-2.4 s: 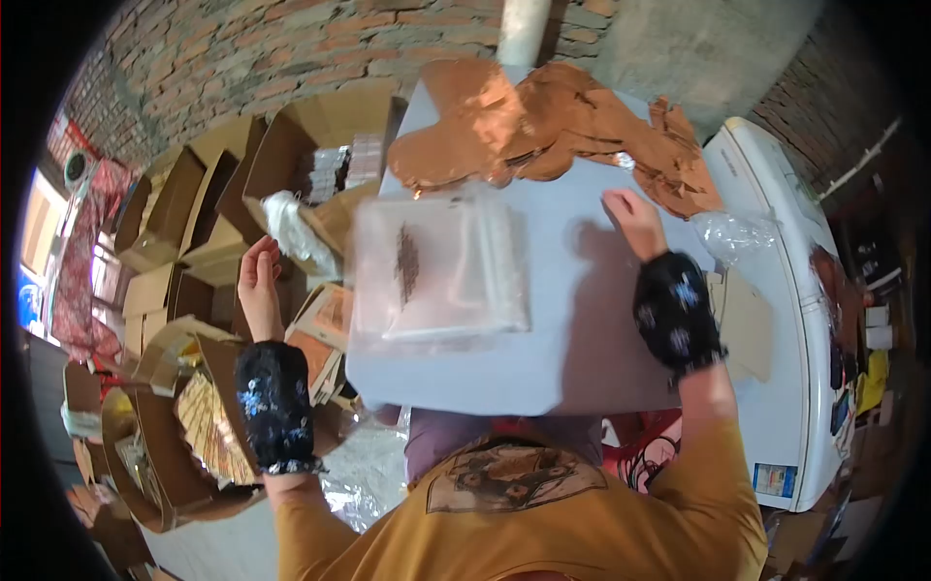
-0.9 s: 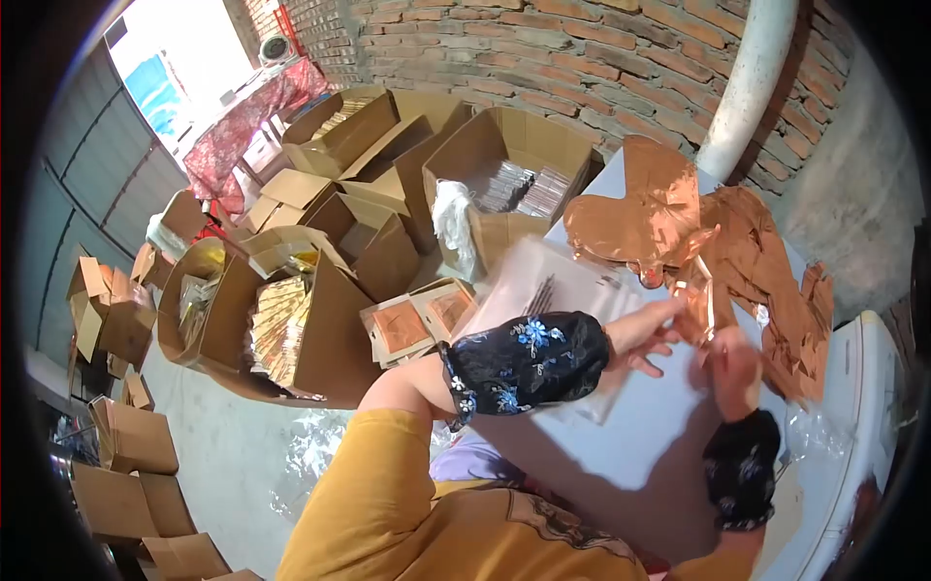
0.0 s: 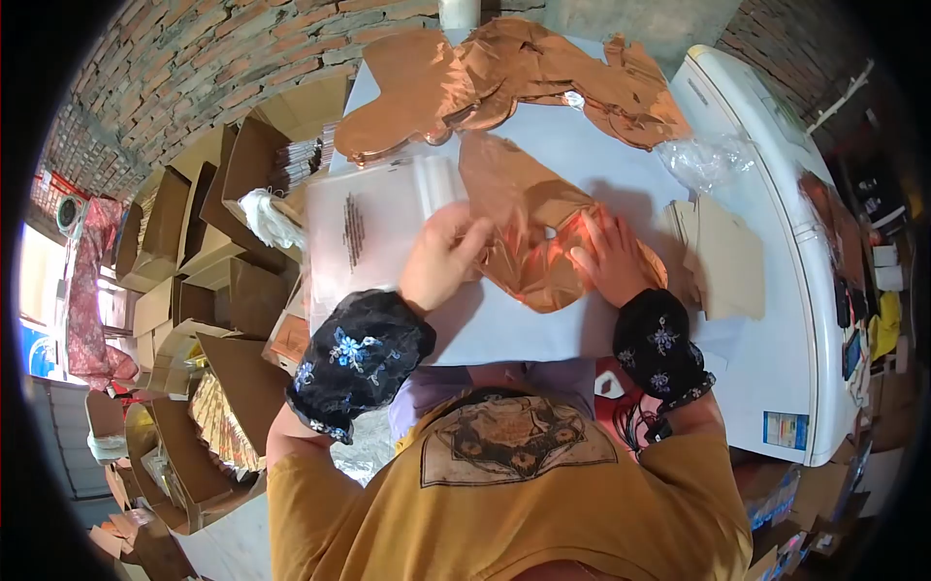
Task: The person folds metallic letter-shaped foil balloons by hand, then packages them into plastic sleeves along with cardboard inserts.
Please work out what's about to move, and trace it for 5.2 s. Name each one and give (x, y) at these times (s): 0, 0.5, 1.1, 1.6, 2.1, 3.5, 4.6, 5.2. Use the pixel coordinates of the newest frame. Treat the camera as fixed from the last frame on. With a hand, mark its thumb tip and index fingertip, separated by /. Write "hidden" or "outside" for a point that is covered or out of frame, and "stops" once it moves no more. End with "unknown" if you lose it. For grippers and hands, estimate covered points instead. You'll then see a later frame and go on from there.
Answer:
copper foil letter A balloon: (535, 232) (520, 206) (506, 207) (497, 219) (516, 233) (518, 234) (505, 256) (505, 256)
crumpled copper foil letter balloon: hidden hidden hidden (558, 196) outside hidden hidden hidden
left hand: (484, 223)/(483, 218) (480, 169)/(473, 180) (449, 210)/(442, 221) (442, 188)/(446, 209) (429, 199)/(427, 215) (426, 277)/(430, 229) (355, 120)/(359, 125) (380, 88)/(382, 99)
right hand: (577, 252)/(591, 216) (585, 240)/(606, 209) (589, 235)/(614, 207) (554, 199)/(557, 192) outside (568, 241)/(565, 202) (402, 104)/(411, 109) (397, 123)/(408, 92)

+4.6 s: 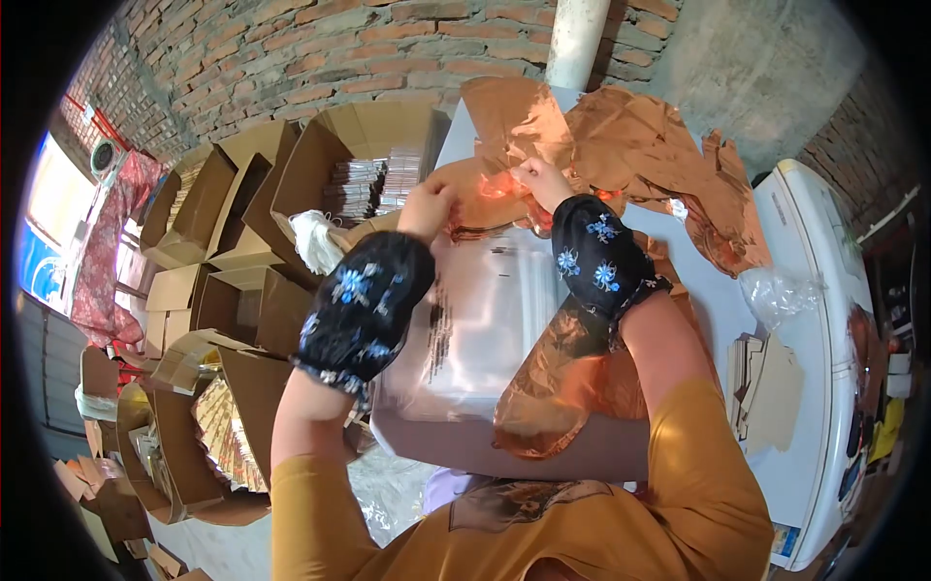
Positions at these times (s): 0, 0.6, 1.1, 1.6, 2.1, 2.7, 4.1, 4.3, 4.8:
copper foil letter balloon with valve tab: (498, 167) (502, 165) (497, 173) (503, 165) (505, 165) (507, 158) (509, 160) (510, 160) (522, 147)
left hand: (455, 181)/(456, 184) (494, 153)/(491, 164) (437, 189)/(440, 186) (461, 170)/(454, 172) (477, 161)/(478, 172) (473, 159)/(476, 174) (484, 156)/(486, 165) (473, 163)/(463, 171) (516, 197)/(519, 182)
right hand: (508, 172)/(514, 178) (499, 195)/(519, 161) (501, 193)/(517, 180) (513, 172)/(522, 180) (509, 173)/(522, 170) (505, 199)/(515, 186) (509, 188)/(515, 185) (542, 159)/(545, 171) (530, 170)/(538, 182)

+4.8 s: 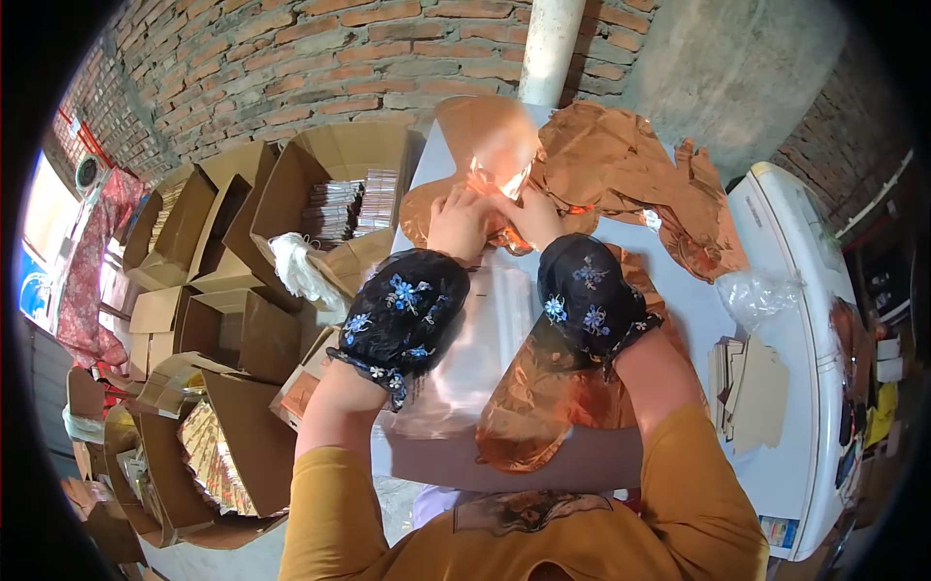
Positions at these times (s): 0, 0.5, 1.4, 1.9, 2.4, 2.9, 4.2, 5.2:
copper foil letter balloon with valve tab: (495, 167) (552, 68) (718, 116) (653, 386) (608, 438) (586, 449) (577, 435) (570, 437)
left hand: (489, 217)/(492, 201) (494, 228)/(491, 202) (496, 219)/(492, 208) (531, 349)/(531, 324) (613, 433)/(621, 393) (559, 446)/(588, 395) (516, 431)/(528, 405) (503, 429)/(522, 402)
right hand: (502, 190)/(511, 200) outside/(592, 4) (762, 88)/(751, 95) (615, 442)/(612, 430) (603, 478)/(604, 456) (615, 488)/(634, 445) (601, 475)/(617, 441) (591, 474)/(611, 439)

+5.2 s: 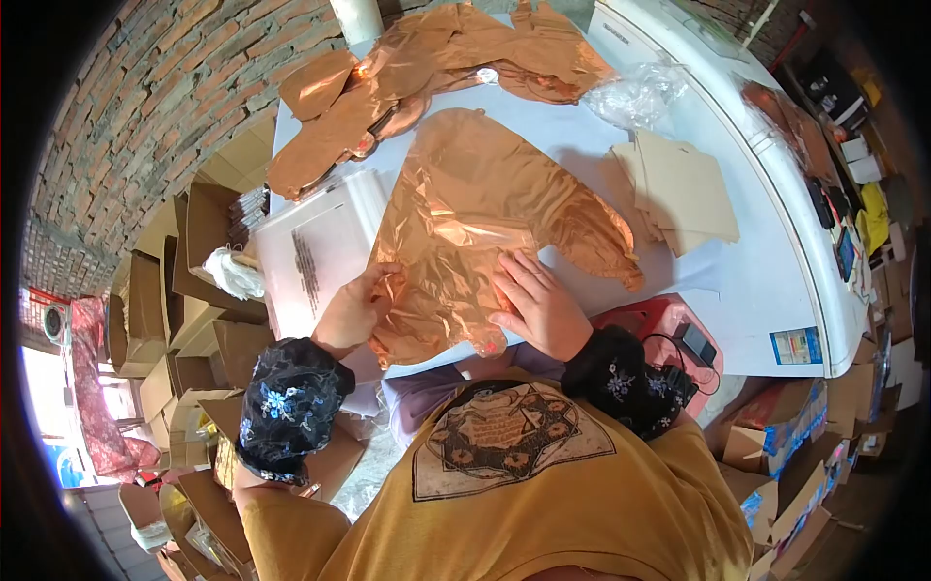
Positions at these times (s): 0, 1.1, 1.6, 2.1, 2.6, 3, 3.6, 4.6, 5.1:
left hand: (386, 303)/(397, 273) (365, 292)/(368, 263) (350, 290)/(354, 264) (358, 289)/(363, 266) unknown

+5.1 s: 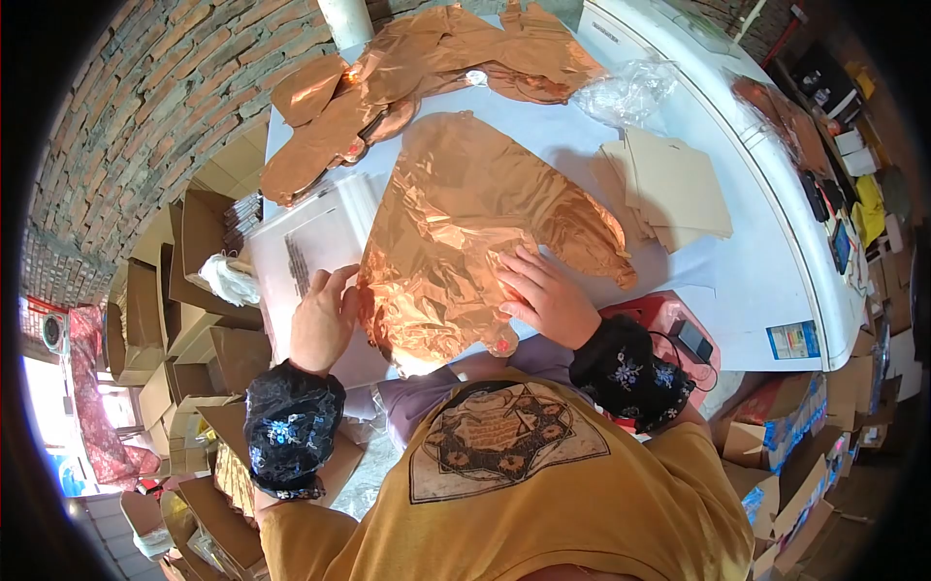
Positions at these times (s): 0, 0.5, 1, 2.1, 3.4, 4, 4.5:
rounded copper foil letter balloon: (541, 48) (541, 48) (541, 48) (534, 51) (510, 16) (554, 149) (584, 194)
right hand: (506, 308)/(506, 276) (506, 308)/(505, 276) (563, 172)/(558, 142) (557, 76)/(564, 73) outside (550, 199)/(528, 185) (611, 261)/(604, 229)

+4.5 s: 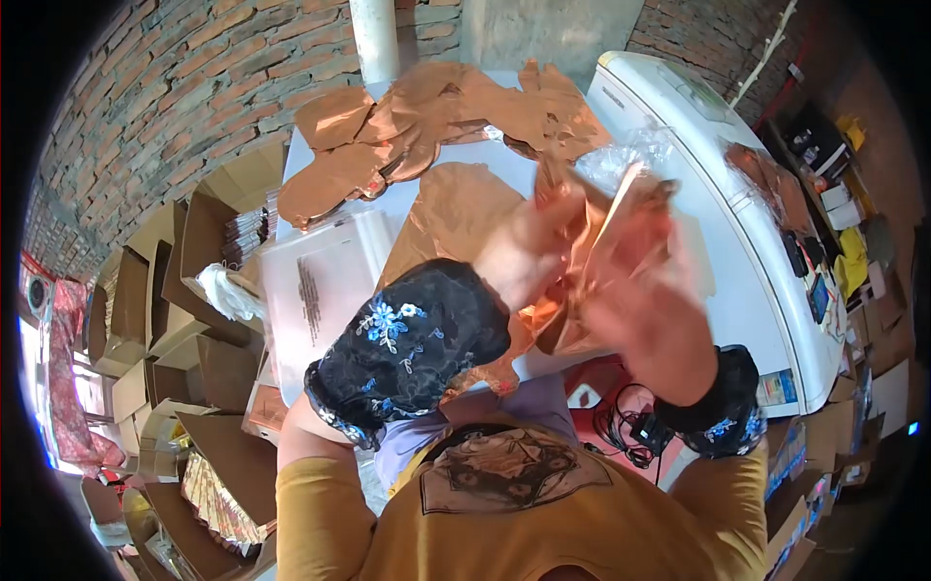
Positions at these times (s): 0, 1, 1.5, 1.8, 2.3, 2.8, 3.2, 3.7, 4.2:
rounded copper foil letter balloon: (604, 254) (487, 267) (482, 274) (478, 277) (470, 285) (466, 285) stops
left hand: (578, 205)/(591, 207) (432, 232)/(439, 224) (419, 243)/(421, 226) (413, 240)/(413, 232) (399, 236)/(400, 225) (394, 232)/(393, 217) (390, 230)/(385, 210) stops
right hand: (615, 311)/(612, 284) (533, 335)/(527, 332) (544, 341)/(542, 346) (533, 343)/(527, 349) (499, 355)/(492, 361) (492, 351)/(486, 358) (493, 355)/(485, 361) (503, 359)/(480, 378) (508, 362)/(492, 387)

